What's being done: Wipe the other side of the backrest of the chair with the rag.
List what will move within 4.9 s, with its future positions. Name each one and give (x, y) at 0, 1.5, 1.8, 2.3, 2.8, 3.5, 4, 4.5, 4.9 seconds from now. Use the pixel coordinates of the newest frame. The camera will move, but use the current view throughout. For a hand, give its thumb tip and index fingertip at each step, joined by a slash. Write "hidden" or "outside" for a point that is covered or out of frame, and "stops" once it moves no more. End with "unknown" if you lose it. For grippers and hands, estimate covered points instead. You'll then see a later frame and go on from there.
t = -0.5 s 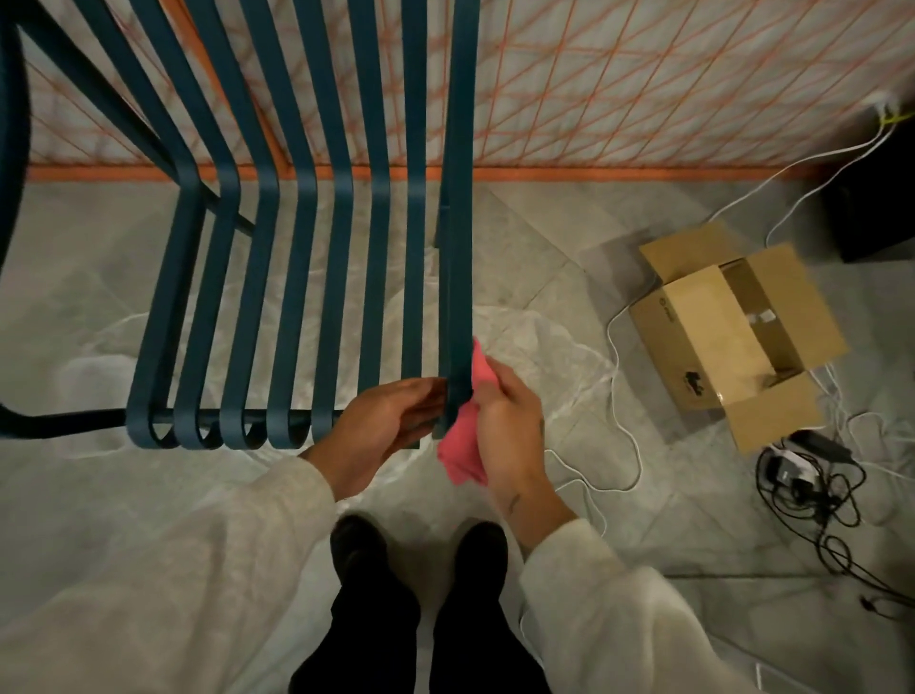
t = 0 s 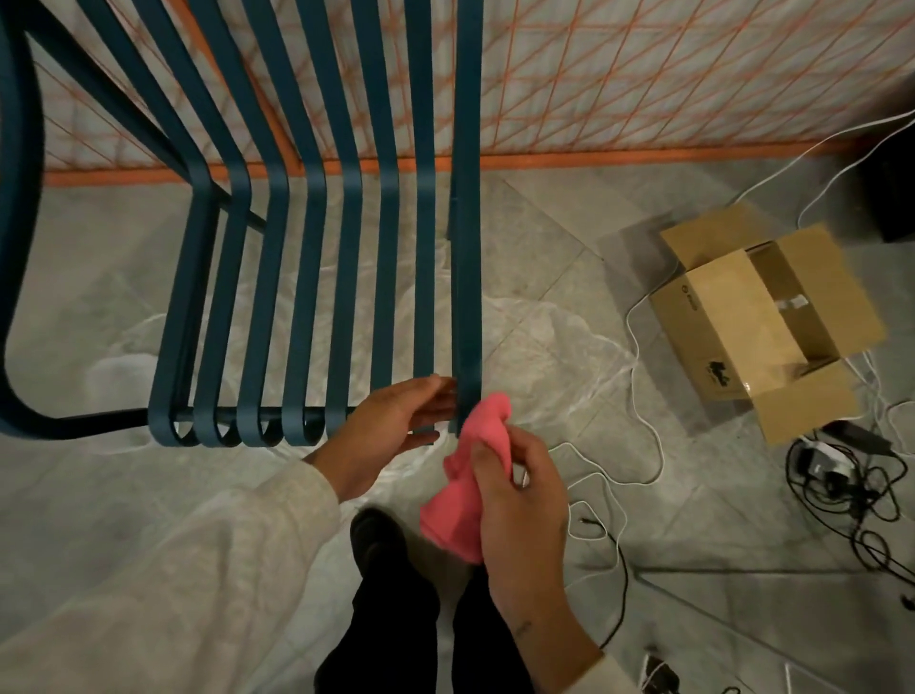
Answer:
pink rag: (463, 482) (454, 417) (485, 451) (470, 413) (456, 472) (443, 467) (449, 491) (487, 491) hidden
left hand: (437, 374)/(460, 379) (433, 431)/(453, 434) (439, 442)/(451, 432) (438, 423)/(460, 406) (423, 434)/(452, 416) (405, 417)/(426, 403) (426, 444)/(449, 429) (485, 629)/(454, 432) unknown
right hand: (474, 437)/(480, 425) (464, 412)/(448, 405) (476, 418)/(447, 412) (473, 447)/(454, 409) (456, 470)/(444, 440) (441, 440)/(436, 430) (451, 467)/(445, 428) (485, 452)/(503, 348) unknown

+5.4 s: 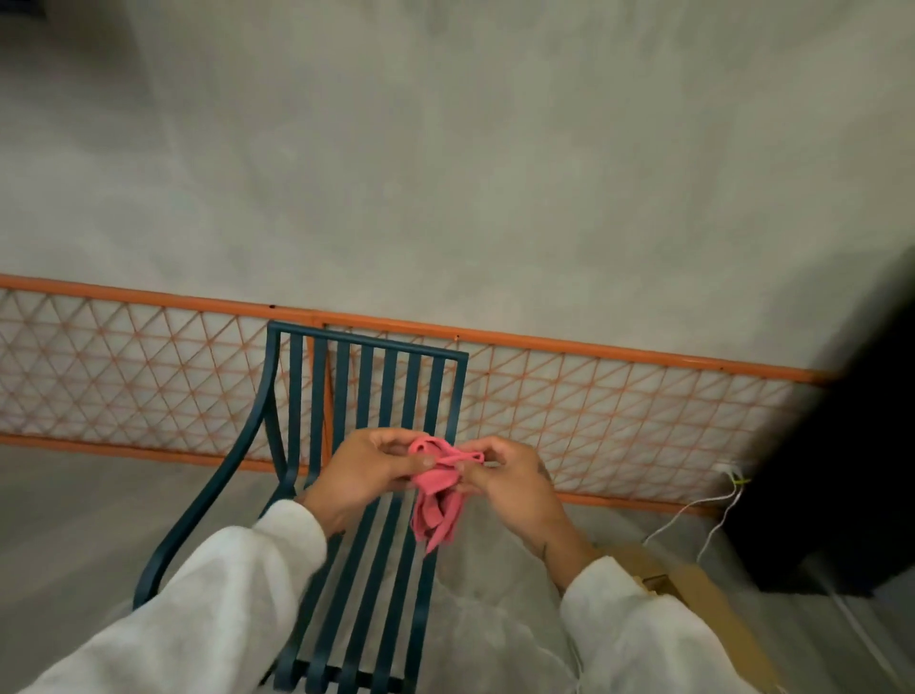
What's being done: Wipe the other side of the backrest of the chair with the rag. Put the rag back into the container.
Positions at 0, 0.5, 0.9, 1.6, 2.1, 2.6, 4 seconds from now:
pink rag: (439, 486) (456, 383) (424, 410) (438, 398) (277, 418) outside outside
left hand: (435, 465)/(439, 445) (434, 329)/(436, 339) (395, 315)/(406, 323) (393, 395)/(401, 357) (233, 414)/(238, 402) outside outside
right hand: (458, 466)/(454, 456) (511, 327)/(507, 323) (458, 405)/(473, 358) (479, 399)/(475, 359) (328, 395)/(326, 383) outside/(22, 490) outside

